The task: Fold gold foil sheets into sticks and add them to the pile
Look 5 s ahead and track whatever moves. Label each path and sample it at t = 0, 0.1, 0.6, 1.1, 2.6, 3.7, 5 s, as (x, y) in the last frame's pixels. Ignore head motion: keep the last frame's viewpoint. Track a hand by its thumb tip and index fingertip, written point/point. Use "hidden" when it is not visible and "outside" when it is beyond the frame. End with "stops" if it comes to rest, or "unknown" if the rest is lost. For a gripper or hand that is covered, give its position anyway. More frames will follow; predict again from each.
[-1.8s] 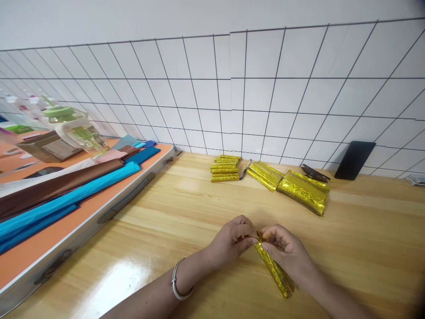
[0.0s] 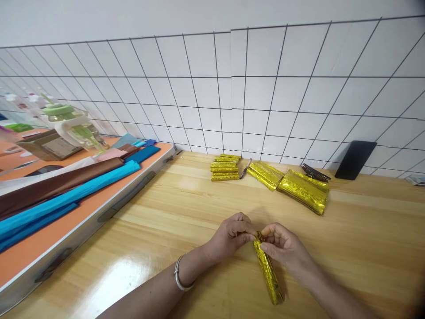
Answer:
gold foil sheet: (268, 269) (267, 269) (266, 270) (268, 271) (270, 269) (271, 273) (258, 233)
left hand: (257, 238)/(260, 238) (258, 238)/(260, 238) (257, 238)/(258, 237) (255, 241)/(253, 241) (258, 241)/(254, 238) (255, 241)/(252, 242) (254, 229)/(251, 228)
right hand: (261, 244)/(262, 238) (260, 244)/(261, 238) (260, 246)/(261, 239) (260, 248)/(261, 240) (261, 248)/(261, 243) (261, 250)/(259, 244) (263, 241)/(257, 224)

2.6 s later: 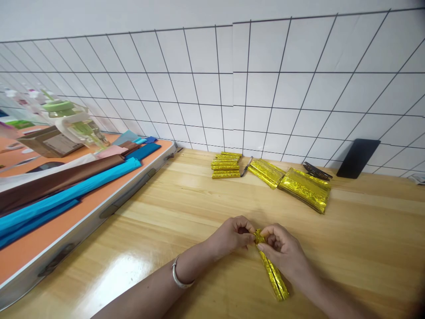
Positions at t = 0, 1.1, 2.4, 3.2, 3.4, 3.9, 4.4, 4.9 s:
gold foil sheet: (271, 267) (272, 270) (259, 230) (259, 233) (259, 234) (260, 237) (264, 240) (260, 230)
left hand: (259, 239)/(255, 236) (256, 238)/(253, 240) (255, 226)/(252, 226) (253, 223)/(249, 226) (252, 224)/(249, 227) (252, 222)/(247, 221) (255, 229)/(251, 222) (255, 229)/(248, 224)
right hand: (261, 245)/(262, 240) (262, 247)/(260, 242) (264, 239)/(258, 222) (262, 242)/(258, 222) (262, 243)/(257, 224) (264, 242)/(256, 224) (264, 240)/(261, 220) (267, 242)/(260, 223)

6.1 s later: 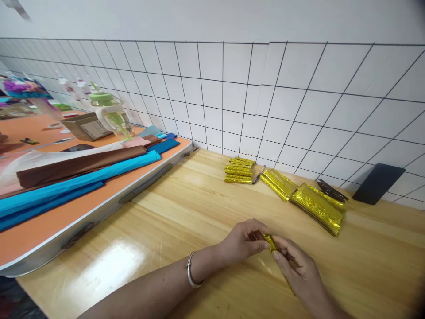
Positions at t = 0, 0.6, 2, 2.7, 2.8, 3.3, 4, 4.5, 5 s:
gold foil sheet: (271, 243) (270, 244) (287, 246) (283, 243) (281, 244) (279, 246) (277, 244) stops
left hand: (272, 247)/(270, 236) (272, 244)/(267, 238) (281, 257)/(272, 250) (279, 246)/(271, 248) (278, 245)/(271, 247) (276, 243)/(269, 247) (271, 240)/(266, 245) stops
right hand: (276, 255)/(273, 239) (278, 253)/(274, 238) (285, 247)/(285, 231) (288, 246)/(287, 243) (288, 245)/(286, 243) (290, 244)/(286, 248) (289, 245)/(285, 249) (287, 245)/(282, 248) (285, 245)/(280, 244)

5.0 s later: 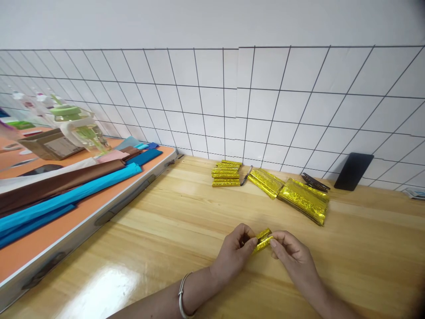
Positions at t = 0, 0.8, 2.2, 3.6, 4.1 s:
gold foil sheet: (263, 240) (264, 239) (266, 242) (260, 250) (259, 250)
left hand: (258, 239)/(254, 243) (257, 243)/(255, 244) (261, 251)/(260, 249) (257, 267)/(269, 239) (253, 263)/(267, 242)

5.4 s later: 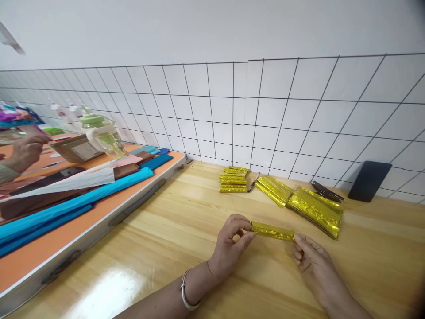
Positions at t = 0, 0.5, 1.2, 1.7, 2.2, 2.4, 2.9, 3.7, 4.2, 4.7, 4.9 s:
gold foil sheet: (273, 232) (270, 233) (271, 237) (271, 238) (271, 241) (272, 243) (272, 243) (271, 243) (271, 243) (271, 239) (267, 237)
left hand: (253, 234)/(252, 231) (251, 233)/(248, 235) (255, 244)/(253, 229) (255, 251)/(252, 236) (255, 256)/(249, 239) (255, 258)/(252, 242) (255, 262)/(250, 245) (254, 257)/(252, 241) (254, 255)/(251, 241) (252, 242)/(248, 232) (248, 231)/(246, 226)
right hand: (297, 237)/(298, 242) (295, 238)/(295, 243) (295, 238)/(295, 242) (295, 238)/(295, 243) (294, 238)/(294, 243) (294, 238)/(294, 242) (294, 238)/(295, 244) (295, 238)/(295, 244) (295, 239)/(296, 245) (295, 240)/(295, 244) (290, 243)/(290, 249)

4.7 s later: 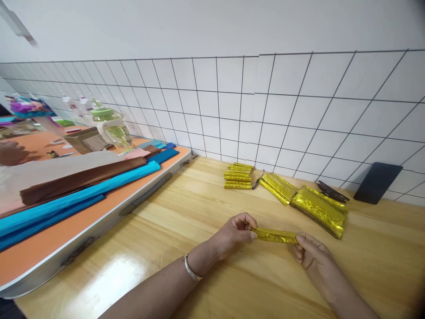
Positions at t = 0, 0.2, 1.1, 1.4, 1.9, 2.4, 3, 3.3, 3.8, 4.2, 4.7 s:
gold foil sheet: (276, 236) (271, 233) (262, 232) (273, 227) (276, 228) (275, 230) (271, 231) stops
left hand: (257, 237)/(254, 228) (253, 227)/(251, 221) (279, 247)/(282, 251) (266, 237)/(261, 232) (256, 225)/(257, 226) (254, 228)/(254, 229) (255, 224)/(249, 228) (252, 221)/(248, 226) (251, 219)/(247, 223) (250, 218)/(249, 222) (248, 216)/(249, 221)
right hand: (299, 237)/(299, 242) (294, 240)/(294, 246) (286, 251)/(285, 257) (299, 240)/(299, 249) (300, 238)/(300, 246) (297, 237)/(298, 248) (294, 240)/(295, 249) (294, 241)/(297, 252) (292, 243)/(294, 251) stops

